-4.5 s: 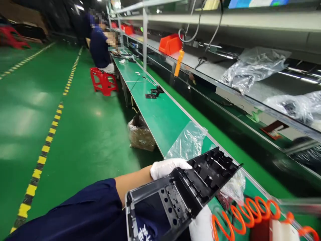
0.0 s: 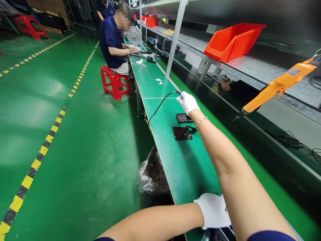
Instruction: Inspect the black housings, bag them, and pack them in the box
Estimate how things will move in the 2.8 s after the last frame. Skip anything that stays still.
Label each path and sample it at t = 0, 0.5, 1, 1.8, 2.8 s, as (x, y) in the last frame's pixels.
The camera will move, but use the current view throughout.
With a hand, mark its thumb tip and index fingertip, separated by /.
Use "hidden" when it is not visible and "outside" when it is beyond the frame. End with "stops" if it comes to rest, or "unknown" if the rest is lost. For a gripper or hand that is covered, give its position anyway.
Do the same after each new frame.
long black plastic housing: hidden hidden (230, 237) (233, 229) (231, 229)
black cable with small circuit board: (163, 101) (152, 112) (192, 186) (193, 214) (241, 233)
small black plastic bracket: (184, 118) (166, 126) (168, 150) (162, 161) (162, 171)
right hand: (178, 99)/(180, 100) (159, 111)/(163, 110) (173, 156)/(176, 152) (181, 165)/(188, 157) outside

